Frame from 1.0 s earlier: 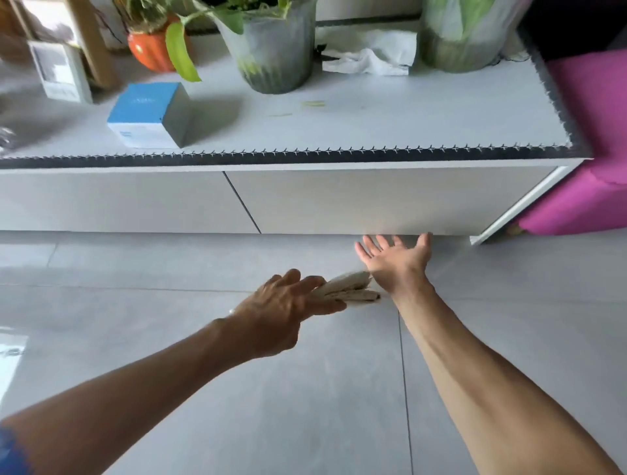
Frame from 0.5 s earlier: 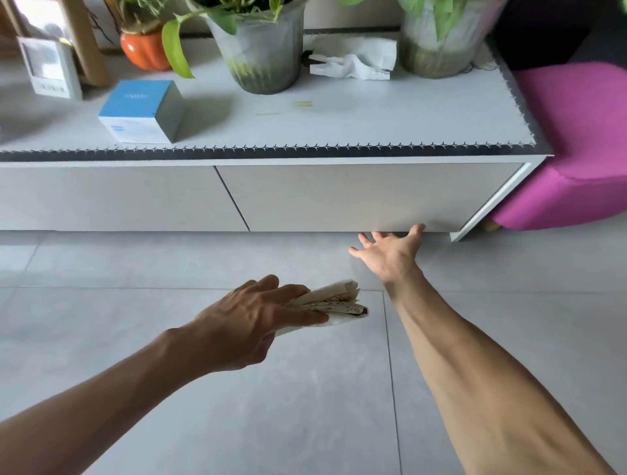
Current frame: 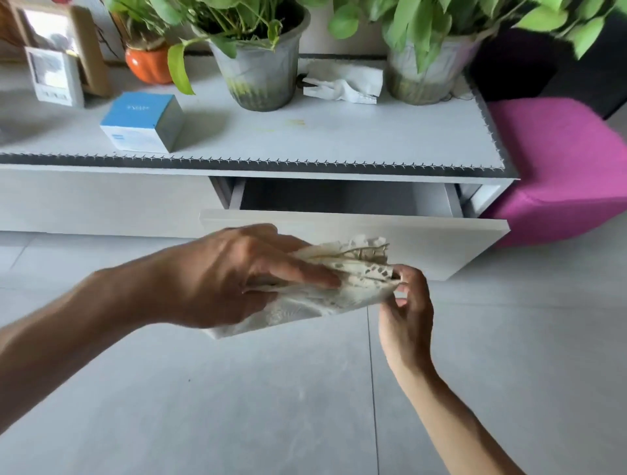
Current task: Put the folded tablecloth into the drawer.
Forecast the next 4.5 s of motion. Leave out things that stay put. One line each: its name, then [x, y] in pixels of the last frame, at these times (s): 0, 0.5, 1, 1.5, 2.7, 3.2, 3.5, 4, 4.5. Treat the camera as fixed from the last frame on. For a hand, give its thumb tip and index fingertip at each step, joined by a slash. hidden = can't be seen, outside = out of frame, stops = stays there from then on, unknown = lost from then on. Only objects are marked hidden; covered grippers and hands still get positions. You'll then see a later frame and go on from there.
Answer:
folded cream lace tablecloth: [313, 289] [343, 181] [353, 249] [340, 236] [330, 267] [337, 266] [334, 273] [334, 273] hidden
grey drawer with off-white front: [358, 230] [352, 262] [351, 307] [351, 307] [351, 307] [351, 307] [351, 307] [353, 265] [347, 215]
left hand: [282, 283]/[344, 263] [282, 209]/[337, 135] [346, 275]/[360, 217] [298, 209]/[300, 224] [307, 260]/[322, 232] [315, 273]/[322, 245] [304, 370]/[339, 334] [250, 328]/[294, 300] [255, 239]/[291, 211]
right hand: [382, 284]/[389, 265] [400, 234]/[394, 242] [389, 223]/[380, 222] [377, 222]/[372, 205] [346, 274]/[340, 232] [355, 268]/[361, 244] [361, 353]/[352, 278] [376, 325]/[359, 285] [398, 257]/[373, 215]

